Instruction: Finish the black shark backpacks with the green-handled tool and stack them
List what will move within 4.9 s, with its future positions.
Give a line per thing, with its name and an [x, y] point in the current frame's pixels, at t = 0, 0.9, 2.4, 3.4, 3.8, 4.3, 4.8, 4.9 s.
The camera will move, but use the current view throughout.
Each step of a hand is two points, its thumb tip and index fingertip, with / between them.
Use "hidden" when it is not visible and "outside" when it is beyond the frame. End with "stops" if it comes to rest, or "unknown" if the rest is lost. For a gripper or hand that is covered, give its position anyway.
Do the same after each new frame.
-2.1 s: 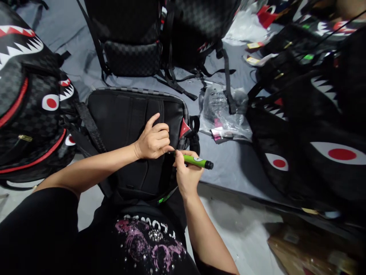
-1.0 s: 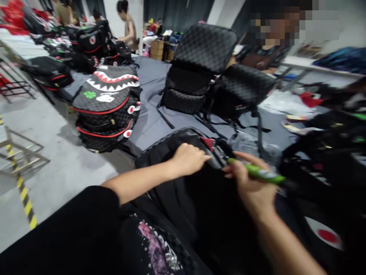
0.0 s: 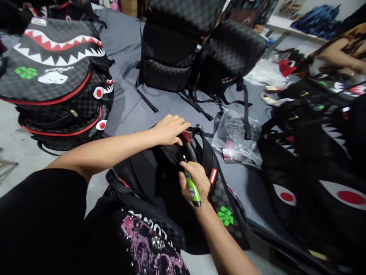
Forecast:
green-handled pen tool: [193, 189] [206, 174] [186, 158] [183, 159] stops
black checkered shark backpack: [174, 191] [175, 181] [168, 174] [167, 173] [165, 174] [168, 174] [172, 178] [172, 179]
left hand: [180, 143]/[188, 125] [177, 149]/[198, 127] [176, 147]/[195, 125] [176, 146]/[195, 125] [174, 143]/[193, 125] [174, 142]/[193, 125] [157, 146]/[183, 120] [156, 146]/[183, 120]
right hand: [181, 173]/[179, 164] [193, 165]/[198, 158] [179, 156]/[177, 152] [174, 155]/[175, 152] stops

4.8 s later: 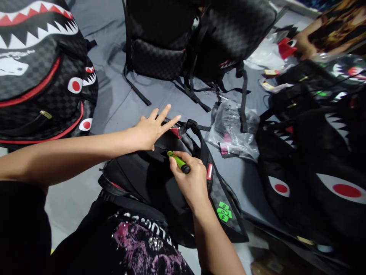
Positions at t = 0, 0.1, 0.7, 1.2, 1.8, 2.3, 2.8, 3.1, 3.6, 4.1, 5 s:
green-handled pen tool: [180, 162] [179, 161] [177, 160] [178, 161] [168, 154] [166, 154] [164, 153] [167, 154] [165, 152] stops
black checkered shark backpack: [169, 183] [168, 184] [175, 188] [178, 189] [174, 188] [166, 188] [165, 186] [166, 186] [165, 185] [165, 185] [167, 181]
left hand: [150, 147]/[179, 116] [150, 147]/[179, 117] [148, 146]/[177, 119] [145, 140]/[172, 115] [147, 138]/[167, 112] [147, 137]/[167, 114] [148, 137]/[167, 113] stops
right hand: [172, 158]/[170, 154] [171, 157]/[169, 154] [171, 157]/[169, 154] [172, 159]/[170, 155] [160, 153]/[158, 150] [156, 149]/[156, 146] [154, 149]/[154, 146] [158, 151]/[158, 148] [156, 149]/[156, 146] [158, 150]/[157, 147] [156, 149]/[154, 145]

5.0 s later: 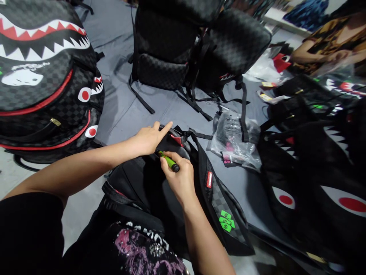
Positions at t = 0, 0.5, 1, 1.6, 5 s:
green-handled pen tool: [169, 161] [233, 189] outside hidden hidden
black checkered shark backpack: [172, 191] [160, 171] [174, 183] [180, 187] hidden

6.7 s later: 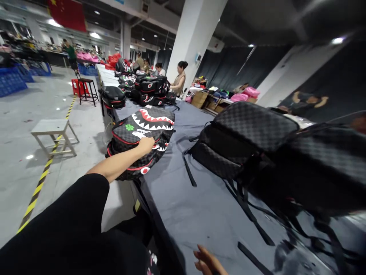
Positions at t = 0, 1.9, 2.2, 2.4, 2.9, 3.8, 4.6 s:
black checkered shark backpack: [143, 131] hidden [198, 217] [201, 227] [196, 245] [179, 230] [182, 225]

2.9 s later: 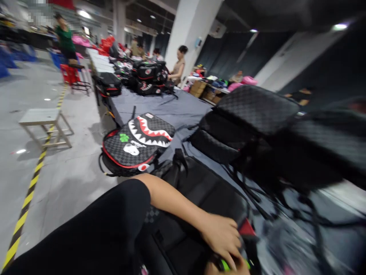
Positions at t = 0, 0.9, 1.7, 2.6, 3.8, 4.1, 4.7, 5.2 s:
green-handled pen tool: hidden [225, 257] outside [242, 258] [240, 258] [243, 263] [244, 263] [240, 266]
black checkered shark backpack: [197, 218] [185, 209] [193, 205] [196, 197] [197, 198] [197, 199] [200, 198] [211, 198]
left hand: [231, 257]/[228, 248] [223, 240]/[214, 222] [229, 233]/[217, 220] [226, 228]/[216, 217] stops

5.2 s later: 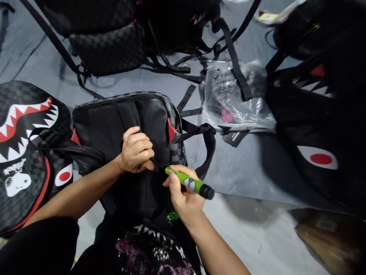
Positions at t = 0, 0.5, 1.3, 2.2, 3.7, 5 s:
green-handled pen tool: [189, 183] [199, 184] [240, 201] [192, 183] [163, 193] [160, 170]
black checkered shark backpack: [129, 149] [130, 151] [130, 165] [127, 156] [119, 160] [120, 176]
left hand: [154, 169]/[153, 157] [172, 160]/[158, 158] [160, 171]/[159, 158] [144, 168]/[146, 169] [139, 167]/[146, 166] [135, 157]/[133, 141]
right hand: [171, 174]/[170, 167] [179, 174]/[182, 164] [213, 185]/[210, 176] [172, 193]/[156, 180] [166, 171]/[155, 167] [155, 158]/[158, 155]

